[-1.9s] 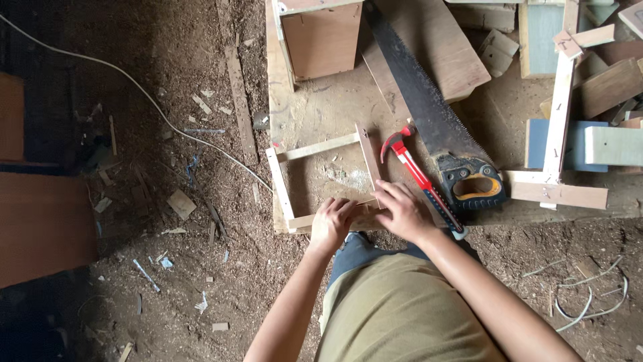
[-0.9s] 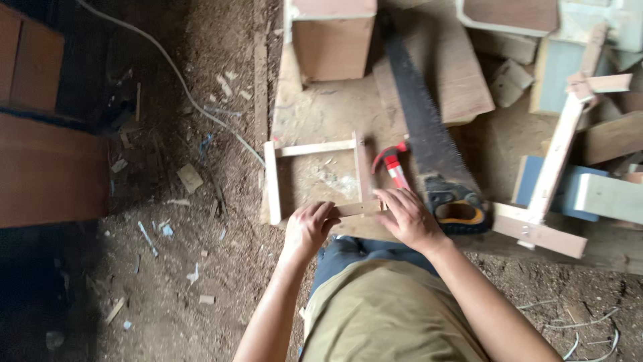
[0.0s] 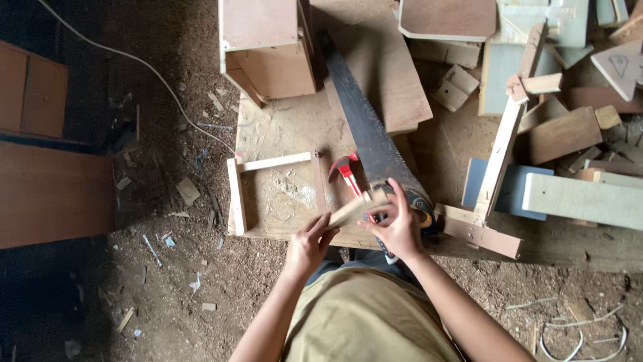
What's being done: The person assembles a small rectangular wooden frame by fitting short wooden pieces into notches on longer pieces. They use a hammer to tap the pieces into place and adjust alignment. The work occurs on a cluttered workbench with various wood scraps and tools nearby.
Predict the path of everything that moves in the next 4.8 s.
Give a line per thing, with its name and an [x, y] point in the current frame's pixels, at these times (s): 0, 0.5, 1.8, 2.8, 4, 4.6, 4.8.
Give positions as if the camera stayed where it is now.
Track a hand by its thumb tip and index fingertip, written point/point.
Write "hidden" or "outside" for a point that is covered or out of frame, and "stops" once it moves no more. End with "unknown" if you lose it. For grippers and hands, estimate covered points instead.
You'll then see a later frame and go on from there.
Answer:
short notched wooden strip: [350, 210] [348, 201] [299, 210] [282, 231] [265, 218] stops
left hand: [336, 231]/[330, 214] [329, 236]/[329, 211] [281, 224]/[285, 208] [266, 237]/[271, 222] [313, 241]/[319, 233] [585, 240]/[590, 233] [607, 208]/[617, 202]
right hand: [363, 223]/[389, 186] [332, 226]/[334, 217] [316, 221]/[338, 196] [295, 239]/[305, 224] [311, 260]/[312, 252] [565, 250]/[571, 239] [606, 226]/[618, 217]

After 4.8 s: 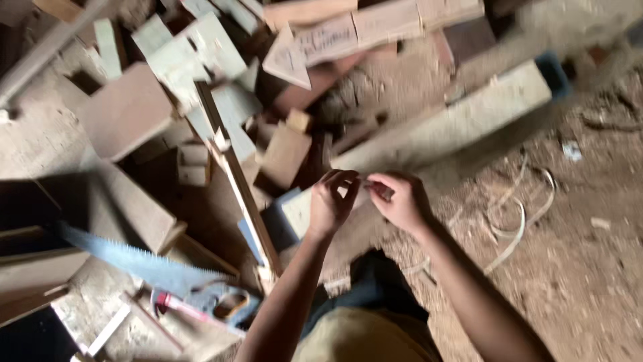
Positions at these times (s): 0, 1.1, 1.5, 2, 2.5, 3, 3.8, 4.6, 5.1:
short notched wooden strip: outside outside outside outside outside outside [158, 360] outside outside
left hand: [355, 182]/[357, 174] [355, 101]/[358, 81] [345, 162]/[341, 154] [216, 340]/[206, 333] [162, 349]/[158, 346] [159, 349]/[156, 345] [150, 350]/[149, 347] [165, 355]/[163, 351] [177, 344]/[176, 341]
right hand: [372, 189]/[372, 179] [371, 132]/[369, 126] [378, 123]/[376, 119] [244, 339]/[238, 331] [226, 324]/[217, 307] [213, 325]/[207, 313] [195, 344]/[185, 331] [195, 340]/[189, 329] [193, 349]/[189, 338]

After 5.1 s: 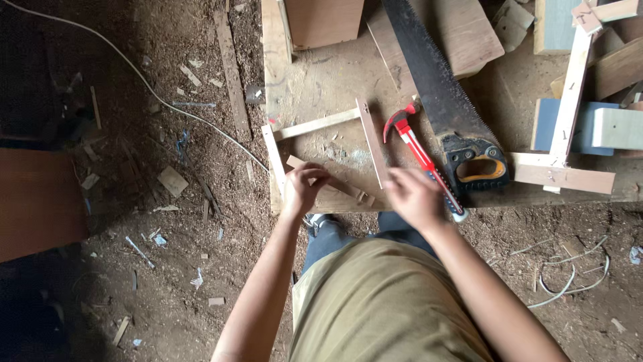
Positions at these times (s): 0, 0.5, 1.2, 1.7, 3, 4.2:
left hand: [328, 179]/[327, 175] [310, 167]/[313, 164] [321, 172]/[320, 169] [307, 172]/[306, 167] [317, 179]/[314, 177] [325, 203]/[327, 201]
right hand: [386, 184]/[390, 171] [423, 191]/[433, 170] [365, 204]/[368, 182] [358, 202]/[353, 181] [349, 198]/[349, 181] [347, 193]/[341, 178]

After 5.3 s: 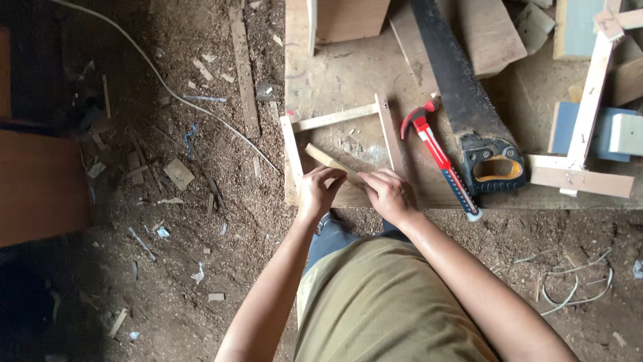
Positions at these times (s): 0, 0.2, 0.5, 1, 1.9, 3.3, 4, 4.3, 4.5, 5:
red claw hammer: [438, 155] [438, 155] [436, 159] [431, 156] [393, 198] [398, 198] [388, 194] [388, 198] [419, 210] [400, 203]
right hand: [367, 185]/[360, 173] [372, 186]/[369, 174] [429, 183]/[437, 167] [430, 168]/[433, 146] [393, 207]/[392, 197] [397, 208]/[397, 200] [392, 210]/[393, 195] [392, 209]/[394, 205] [407, 219]/[406, 214] [392, 212]/[394, 207]

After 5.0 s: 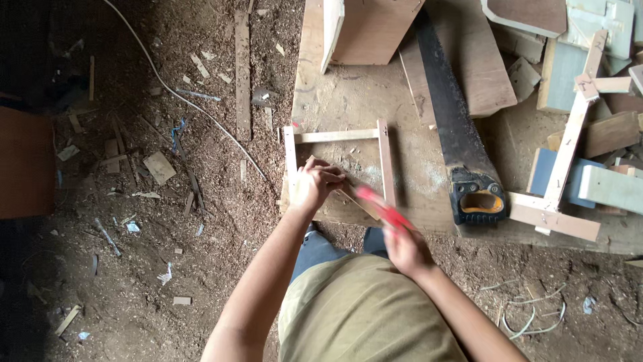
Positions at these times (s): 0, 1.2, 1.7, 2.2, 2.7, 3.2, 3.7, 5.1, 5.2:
short notched wooden strip: [346, 189] [346, 187] [344, 190] [342, 186] [347, 185] [337, 182] [347, 219] [345, 206] [346, 207]
red claw hammer: [393, 218] [413, 221] [380, 216] [383, 212] [420, 211] [420, 197] [429, 205] stops
left hand: [340, 183]/[341, 177] [340, 183]/[342, 177] [341, 183]/[342, 177] [338, 178]/[339, 172] [342, 180]/[348, 173] [326, 194]/[329, 190] [340, 212]/[352, 209] [328, 206]/[347, 196] [325, 204]/[345, 196]
right hand: [384, 226]/[386, 222] [391, 223]/[389, 221] [382, 213]/[384, 216] [383, 217]/[386, 219] [414, 215]/[421, 214] [416, 205]/[427, 195] [377, 217]/[373, 190] [380, 207]/[390, 184] [381, 205]/[390, 183]

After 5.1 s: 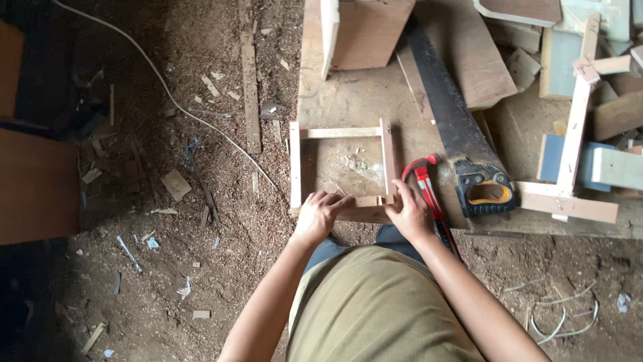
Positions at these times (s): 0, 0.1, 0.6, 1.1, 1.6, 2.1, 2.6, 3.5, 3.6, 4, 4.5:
short notched wooden strip: [352, 206] [353, 207] [351, 207] [350, 207] [344, 203] [337, 198] [338, 199] [332, 196] stops
left hand: [334, 206]/[353, 195] [331, 205]/[351, 195] [324, 205]/[348, 194] [333, 207]/[347, 195] [305, 186]/[294, 173] [291, 188]/[289, 176] [290, 193]/[284, 183] [365, 203]/[372, 194] stops
right hand: [387, 206]/[395, 181] [388, 204]/[395, 181] [386, 206]/[393, 185] [382, 210]/[390, 188] [359, 216]/[361, 193] [356, 205]/[356, 192] [356, 206]/[356, 191] [389, 203]/[394, 188] [387, 203]/[392, 188] [388, 202]/[396, 189] [382, 204]/[388, 190]

